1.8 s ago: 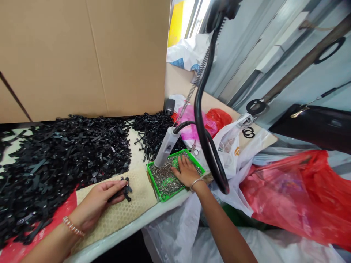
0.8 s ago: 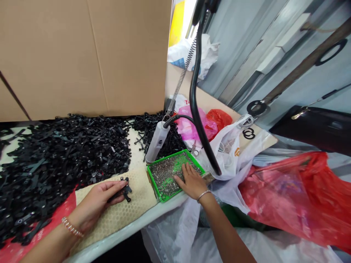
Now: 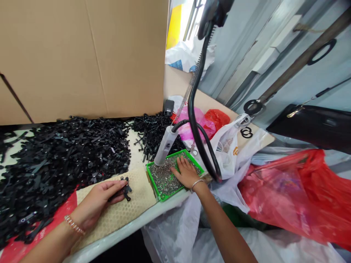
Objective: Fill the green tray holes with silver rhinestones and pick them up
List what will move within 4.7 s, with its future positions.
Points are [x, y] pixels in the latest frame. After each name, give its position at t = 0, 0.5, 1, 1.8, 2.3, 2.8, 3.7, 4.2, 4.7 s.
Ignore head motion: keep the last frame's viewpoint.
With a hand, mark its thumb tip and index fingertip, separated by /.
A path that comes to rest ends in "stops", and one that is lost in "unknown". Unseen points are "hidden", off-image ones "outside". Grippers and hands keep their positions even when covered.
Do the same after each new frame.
right hand: [170, 170]/[177, 159] [171, 178]/[176, 165] [172, 175]/[176, 163] [181, 175]/[186, 166] [173, 180]/[178, 168] [171, 184]/[173, 171] [178, 186]/[178, 174] [180, 190]/[180, 180] [198, 165]/[197, 167]

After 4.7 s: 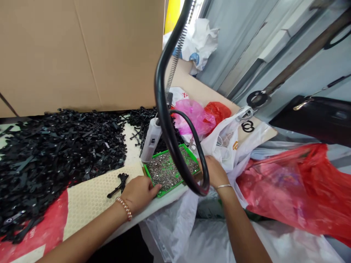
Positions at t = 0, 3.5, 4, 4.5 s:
green tray of small silver pieces: [171, 169] hidden hidden [135, 238]
right hand: [196, 160]/[195, 161] [134, 150]/[132, 149] unknown

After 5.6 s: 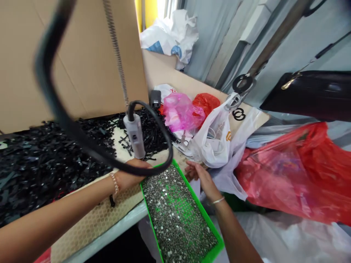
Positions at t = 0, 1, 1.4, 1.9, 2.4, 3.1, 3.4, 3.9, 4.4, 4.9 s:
green tray of small silver pieces: [177, 216] [185, 208] [180, 201] [169, 185] [166, 173] [163, 167] [160, 168] [154, 168] stops
left hand: [153, 170]/[146, 178] [164, 162]/[171, 152] [156, 151]/[166, 146] [156, 150]/[165, 144] [147, 160]/[151, 165] unknown
right hand: [193, 166]/[183, 164] [198, 184]/[190, 181] [194, 180]/[191, 177] [185, 171]/[188, 168] [181, 168]/[188, 167] [173, 167]/[181, 166] [169, 171]/[178, 170] [176, 179]/[184, 164] [141, 184]/[137, 169] [140, 185]/[136, 171]

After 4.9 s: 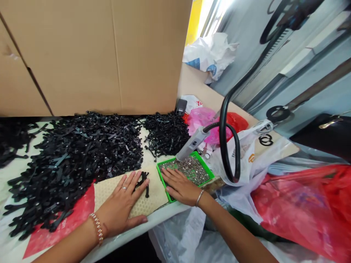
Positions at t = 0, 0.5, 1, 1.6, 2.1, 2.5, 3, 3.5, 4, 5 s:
left hand: [146, 217]/[149, 182] [147, 217]/[149, 182] [178, 245]/[177, 202] [175, 236]/[175, 202] [174, 235]/[175, 202] [164, 224]/[173, 201] [162, 224]/[173, 200] [169, 225]/[174, 201] [170, 226]/[174, 200] [169, 221]/[173, 199]
right hand: [167, 188]/[162, 174] [166, 183]/[159, 170] [175, 193]/[168, 179] [172, 183]/[166, 169] [184, 179]/[180, 166] [181, 177]/[182, 163] [177, 185]/[178, 169] [181, 189]/[180, 174] [171, 182]/[166, 168] [175, 180]/[165, 178]

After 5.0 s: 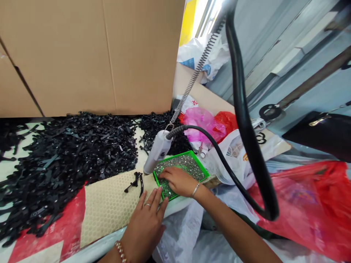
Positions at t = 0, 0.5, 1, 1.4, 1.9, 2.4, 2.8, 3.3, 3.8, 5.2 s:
left hand: [163, 222]/[168, 199] [166, 224]/[168, 200] [167, 218]/[168, 199] [169, 213]/[168, 198] [168, 214]/[168, 198] [168, 216]/[168, 198] [166, 217]/[167, 199] stops
right hand: [169, 180]/[160, 178] [167, 172]/[160, 170] [178, 194]/[168, 197] [167, 172]/[160, 171] [169, 184]/[161, 186] [174, 189]/[162, 188] [173, 185]/[167, 179] [169, 178]/[166, 176] [172, 178]/[166, 170] [170, 186]/[159, 183]

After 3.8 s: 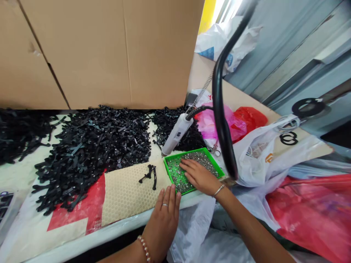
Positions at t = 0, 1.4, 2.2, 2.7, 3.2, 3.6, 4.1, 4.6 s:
right hand: [184, 174]/[178, 166] [183, 181]/[171, 177] [185, 186]/[180, 192] unknown

